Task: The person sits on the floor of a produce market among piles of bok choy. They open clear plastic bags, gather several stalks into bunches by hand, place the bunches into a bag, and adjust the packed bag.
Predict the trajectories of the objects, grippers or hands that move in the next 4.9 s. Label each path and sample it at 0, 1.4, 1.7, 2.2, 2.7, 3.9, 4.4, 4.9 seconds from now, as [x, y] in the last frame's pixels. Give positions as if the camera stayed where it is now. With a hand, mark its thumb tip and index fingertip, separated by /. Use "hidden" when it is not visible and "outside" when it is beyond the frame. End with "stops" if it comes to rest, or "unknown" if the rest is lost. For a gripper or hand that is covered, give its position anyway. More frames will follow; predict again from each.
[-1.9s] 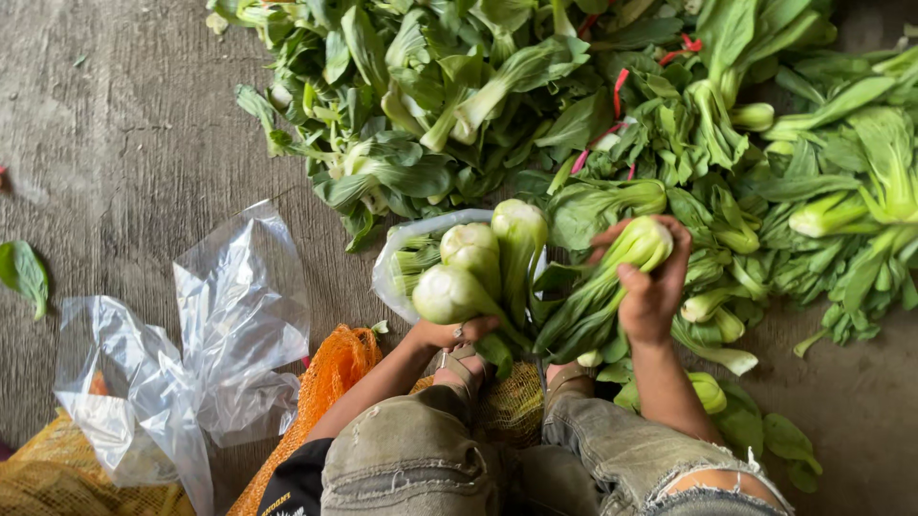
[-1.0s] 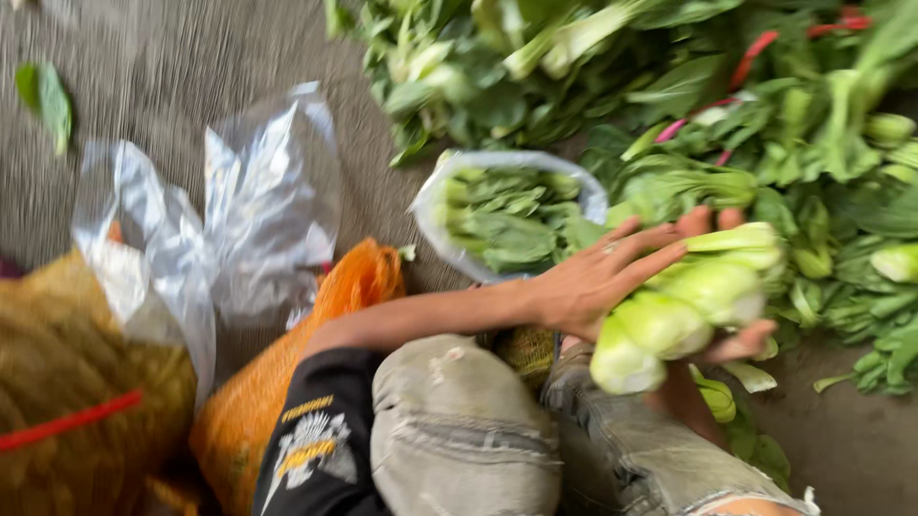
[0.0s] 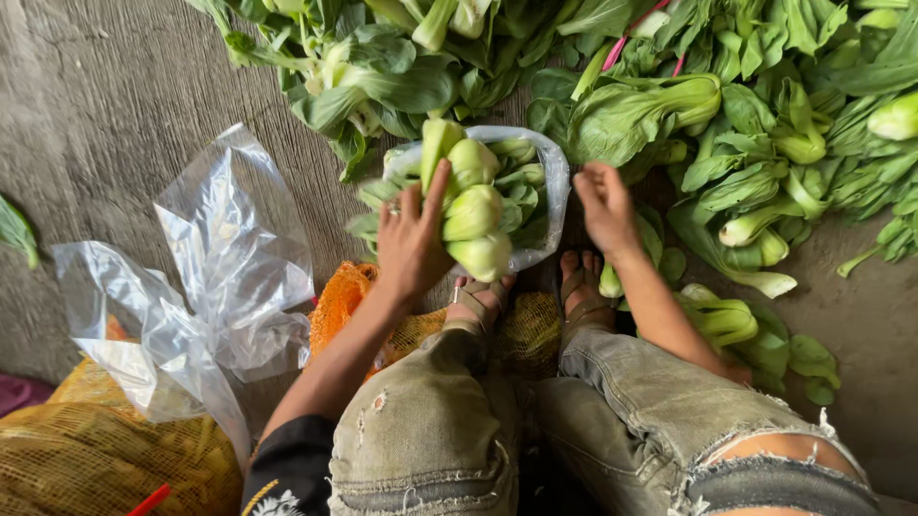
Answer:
clear plastic bag of bok choy: [488, 198] [497, 206] [504, 201] [505, 203] [502, 195] [519, 187] [504, 200] [515, 202]
bunch of bok choy: [456, 204] [532, 204] [539, 198] [541, 203] [524, 207] [537, 188] [543, 192] [515, 200]
left hand: [464, 237]/[442, 164] [528, 177]/[502, 130] [514, 184]/[513, 136] [531, 210]/[512, 142] [519, 186]/[527, 139] [519, 235]/[531, 202] [461, 274]/[459, 244] [509, 233]/[508, 207]
right hand: [579, 179]/[586, 163] [554, 160]/[542, 148] [541, 150]/[530, 152] [548, 146]/[539, 145] [556, 134]/[548, 132] [561, 204]/[568, 194] [472, 268]/[481, 253] [582, 186]/[585, 184]

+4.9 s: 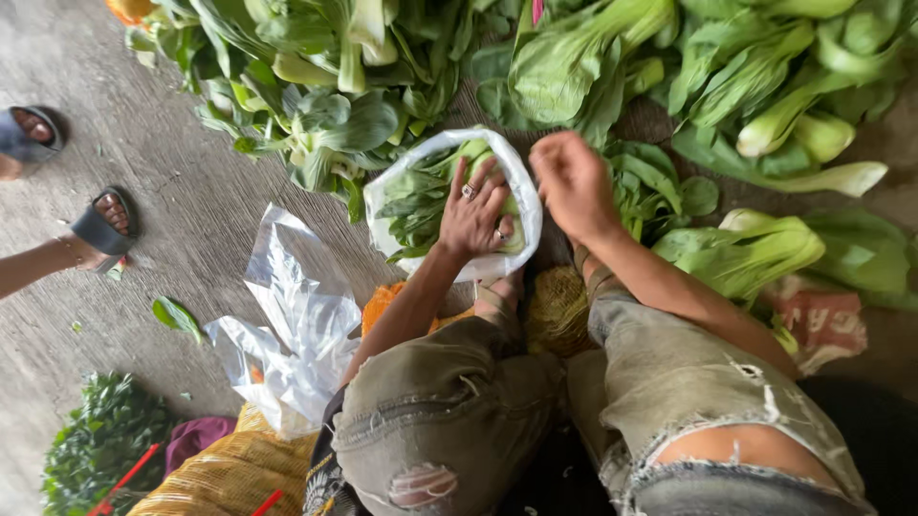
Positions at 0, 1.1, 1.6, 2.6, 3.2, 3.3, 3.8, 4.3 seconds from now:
clear plastic bag of bok choy: [453, 204] [430, 218] [490, 172] [487, 172] [479, 155] [477, 154] [456, 164] [443, 186]
bunch of bok choy: [456, 201] [477, 200] [477, 200] [492, 169] [480, 156] [480, 156] [468, 158] [461, 180]
left hand: [512, 216]/[505, 190] [381, 208]/[367, 191] [391, 182]/[390, 179] [422, 235]/[419, 247] [403, 185]/[403, 181] [401, 179]/[398, 172] [446, 196]/[411, 178] [489, 194]/[496, 208]
right hand: [542, 153]/[548, 148] [483, 212]/[487, 202] [568, 117]/[575, 118] [491, 202]/[466, 156] [541, 100]/[565, 83] [544, 93]/[563, 81] [503, 102]/[519, 99] [706, 42]/outside

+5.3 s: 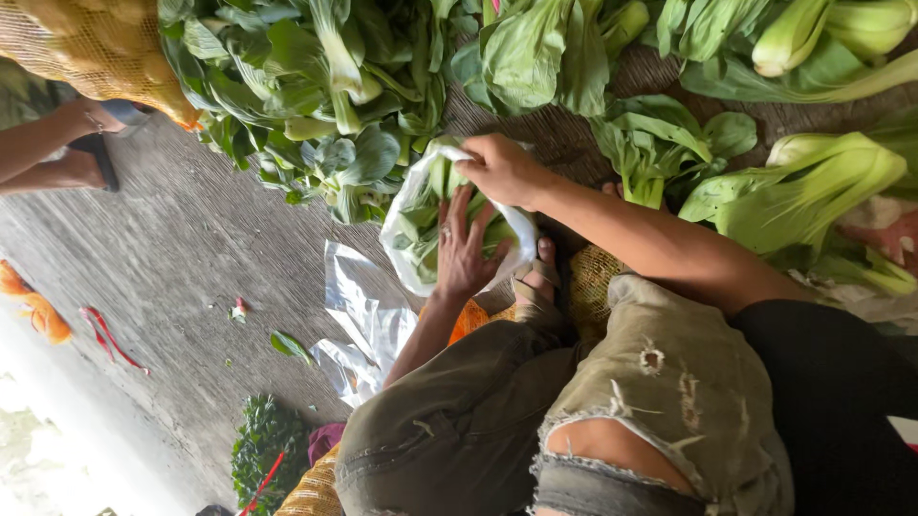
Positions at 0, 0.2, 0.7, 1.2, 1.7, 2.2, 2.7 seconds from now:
clear plastic bag of bok choy: [456, 218] [456, 218] [462, 218] [455, 215] [472, 229] [495, 222] [483, 224]
bunch of bok choy: [452, 215] [456, 214] [470, 214] [461, 206] [474, 215] [484, 215] [486, 198]
left hand: [510, 243]/[489, 200] [521, 252]/[495, 206] [511, 255]/[498, 219] [501, 243]/[482, 206] [501, 264]/[484, 226] [555, 258]/[548, 211] [489, 211]/[447, 193]
right hand: [455, 176]/[464, 169] [497, 228]/[501, 180] [484, 291]/[469, 275] [481, 281]/[472, 272] [463, 349]/[446, 342] [522, 173]/[544, 119] [470, 208]/[453, 190]

